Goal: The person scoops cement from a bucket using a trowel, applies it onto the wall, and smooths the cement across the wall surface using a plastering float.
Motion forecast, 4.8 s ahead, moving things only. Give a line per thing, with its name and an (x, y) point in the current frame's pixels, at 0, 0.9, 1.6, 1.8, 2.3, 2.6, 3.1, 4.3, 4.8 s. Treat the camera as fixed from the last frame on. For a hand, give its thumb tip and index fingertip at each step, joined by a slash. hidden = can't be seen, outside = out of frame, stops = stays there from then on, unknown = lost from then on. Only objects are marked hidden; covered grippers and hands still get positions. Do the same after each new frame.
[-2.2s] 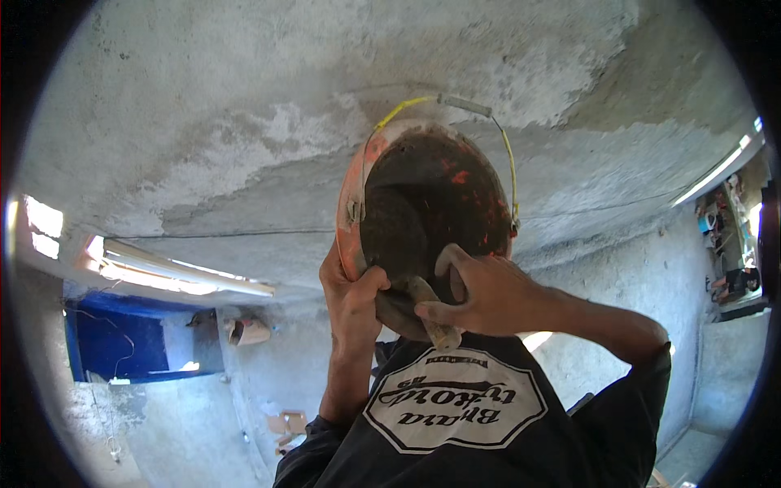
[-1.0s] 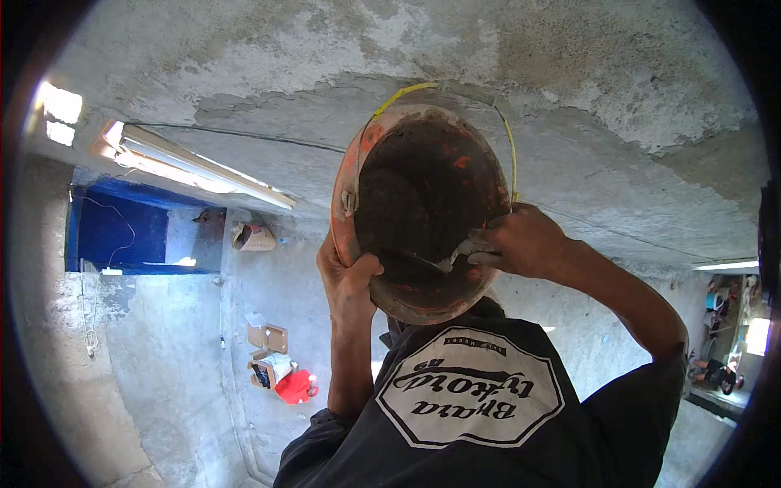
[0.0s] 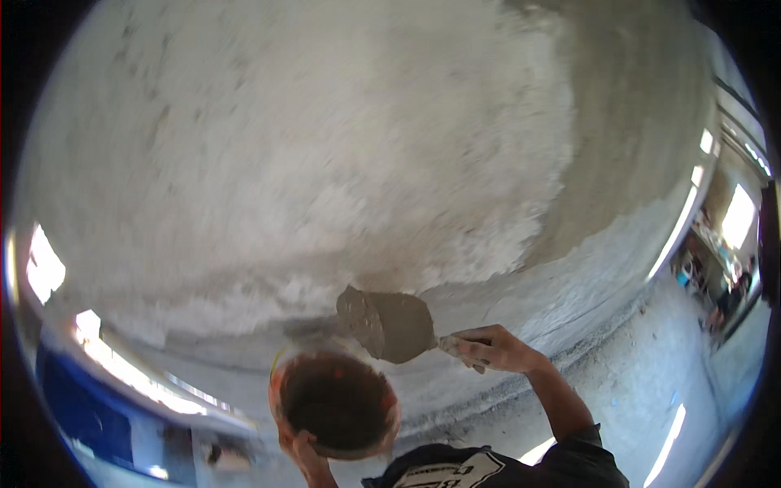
orange cement bucket with yellow handle: (334, 405) (337, 399) (361, 400) (354, 401) (352, 403) (346, 399) (314, 416) (325, 412) (301, 416)
pointed trowel with wooden handle: (412, 332) (528, 120) (384, 402) (361, 405) (361, 438) (372, 410) (560, 202) (389, 390) (319, 411)
left hand: (309, 435)/(294, 411) (305, 427)/(287, 406) (328, 438)/(315, 412) (326, 442)/(315, 419) (325, 442)/(321, 425) (317, 438)/(309, 421) (291, 443)/(276, 425) (306, 444)/(289, 423) (285, 452)/(276, 435)
right hand: (461, 345)/(448, 340) (527, 179)/(545, 145) (427, 402)/(408, 382) (403, 408)/(386, 392) (389, 437)/(372, 423) (413, 409)/(397, 409) (582, 253)/(568, 231) (441, 376)/(428, 363) (344, 406)/(325, 393)

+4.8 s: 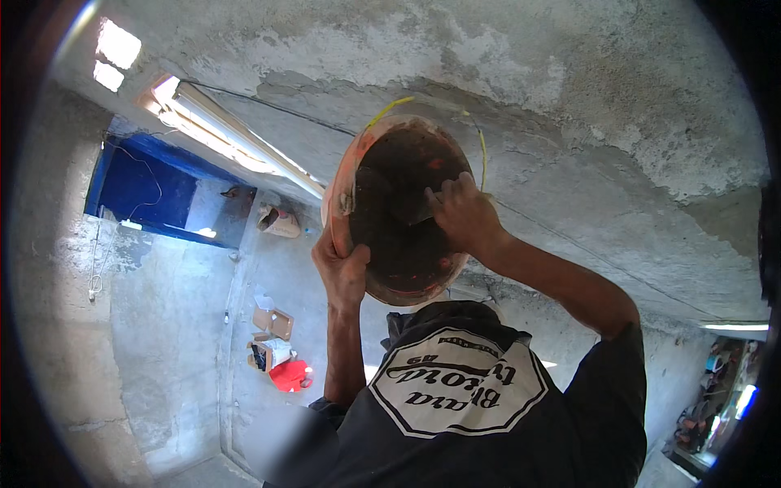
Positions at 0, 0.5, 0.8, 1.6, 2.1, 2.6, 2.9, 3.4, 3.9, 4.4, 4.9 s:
orange cement bucket with yellow handle: (400, 210) (401, 214) (398, 215) (419, 193) (417, 207) (416, 208) (411, 211) (411, 199) (437, 217) (465, 220) (491, 229)
pointed trowel with wooden handle: (417, 210) (425, 250) (415, 255) (466, 203) (449, 212) (490, 188) (666, 175) (744, 132) (467, 238) (474, 244) (495, 241)
left hand: (360, 249)/(358, 223) (370, 248)/(362, 207) (377, 248)/(367, 201) (380, 222)/(376, 194) (398, 224)/(384, 185) (382, 227)/(373, 194) (371, 225)/(359, 193) (372, 211)/(366, 180) (390, 225)/(382, 202) (406, 235)/(406, 203) (437, 223)/(432, 195)
right hand: (448, 216)/(435, 192) (447, 238)/(447, 234) (439, 243)/(440, 246) (507, 223)/(490, 217) (486, 222)/(474, 229) (531, 215)/(514, 217) (678, 241)/(658, 219) (715, 162)/(741, 166) (506, 261)/(502, 240) (509, 169)/(517, 164) (541, 204)/(549, 221)

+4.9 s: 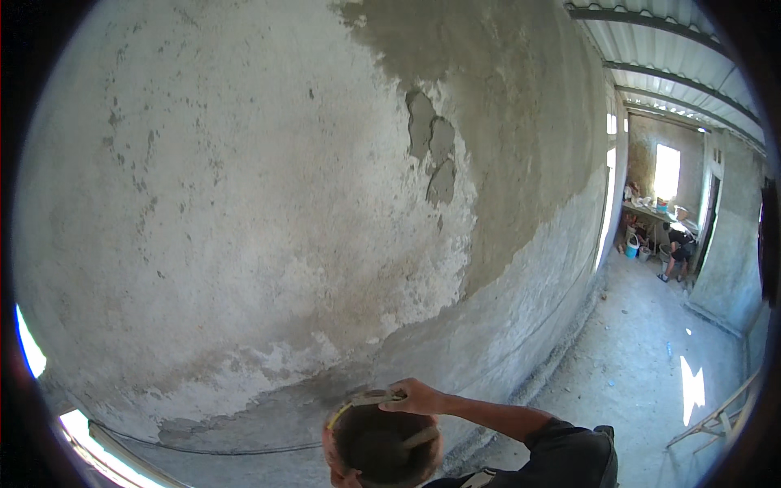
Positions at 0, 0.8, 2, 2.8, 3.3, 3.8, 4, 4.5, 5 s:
orange cement bucket with yellow handle: (382, 443) (454, 388) hidden (375, 374) (376, 357) (380, 360) (380, 361) (381, 356) (377, 350)
pointed trowel with wooden handle: (400, 447) (479, 390) hidden (383, 402) (392, 386) (389, 392) (388, 394) (388, 387) (391, 372)
long rectangular plastering float: hidden hidden (592, 483) (478, 206) (430, 153) (411, 206) (451, 160) (374, 189) (430, 141)
left hand: (354, 471)/(335, 458) (384, 324)/(387, 290) unknown
right hand: (379, 405)/(396, 407) (426, 313)/(427, 317) outside (495, 212)/(492, 213) (444, 147)/(442, 145) (432, 190)/(414, 195) (469, 153)/(456, 154) (403, 187)/(401, 174) (442, 130)/(434, 131)

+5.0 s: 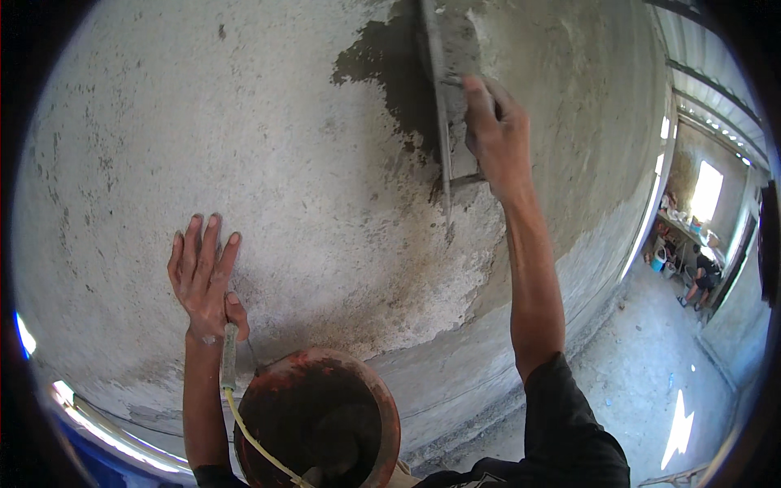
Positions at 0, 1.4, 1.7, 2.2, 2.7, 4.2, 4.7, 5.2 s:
long rectangular plastering float: (449, 104) (476, 105) (324, 178) (477, 107) (488, 88) (332, 182) (482, 148) (468, 134)
right hand: (470, 88)/(458, 89) (491, 104)/(500, 95) (380, 178)/(386, 149) (495, 101)/(484, 106) (504, 89)/(503, 88) (378, 198)/(384, 166) (498, 152)/(485, 151) (485, 137)/(472, 136)

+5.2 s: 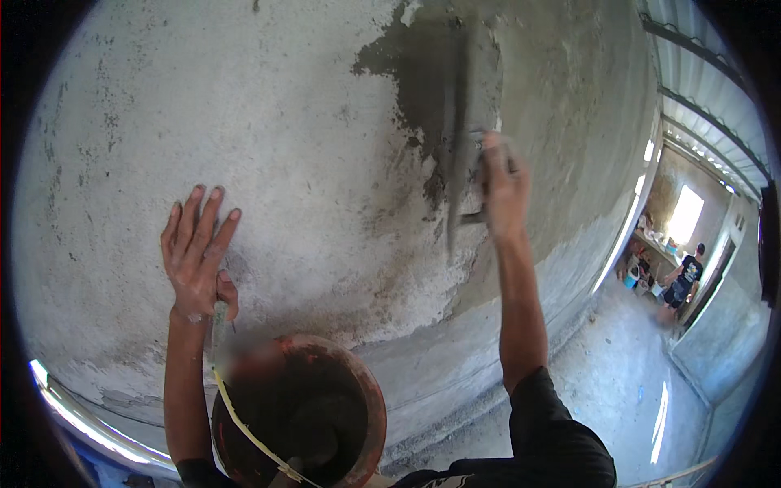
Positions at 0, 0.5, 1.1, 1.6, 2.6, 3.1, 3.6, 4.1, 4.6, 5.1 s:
long rectangular plastering float: (466, 137) (400, 123) (481, 196) (424, 223) (389, 199) (437, 188) (489, 150) (337, 171) (387, 119) (475, 132)
left hand: (227, 258)/(232, 210) (223, 254)/(231, 208) (222, 263)/(231, 214) (215, 256)/(226, 211) (215, 261)/(224, 212) (220, 261)/(224, 210) (215, 264)/(219, 212) (210, 260)/(217, 210) (213, 258)/(223, 210) (218, 262)/(228, 214)
right hand: (483, 141)/(470, 139) (419, 98)/(406, 103) (501, 204)/(483, 194) (438, 238)/(442, 216) (417, 225)/(419, 203) (454, 199)/(446, 188) (504, 150)/(493, 144) (382, 166)/(375, 149) (402, 137)/(406, 128) (500, 119)/(489, 123)

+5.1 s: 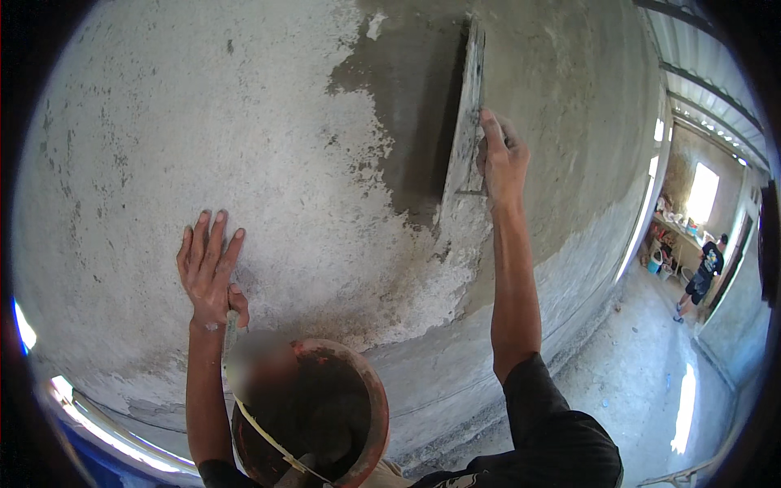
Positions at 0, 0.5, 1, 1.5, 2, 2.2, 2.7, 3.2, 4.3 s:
long rectangular plastering float: (465, 132) (374, 118) (388, 137) (312, 167) (447, 123) (345, 165) (395, 123) (469, 99) (377, 117)
left hand: (232, 273)/(239, 230) (240, 280)/(238, 229) (244, 286)/(239, 230) (232, 277)/(234, 231) (232, 269)/(237, 226) stops
right hand: (487, 117)/(478, 121) (396, 110)/(400, 94) (415, 143)/(417, 122) (348, 146)/(348, 132) (462, 123)/(455, 117) (375, 156)/(369, 144) (424, 121)/(432, 104) (480, 94)/(476, 93) (411, 113)/(401, 103)

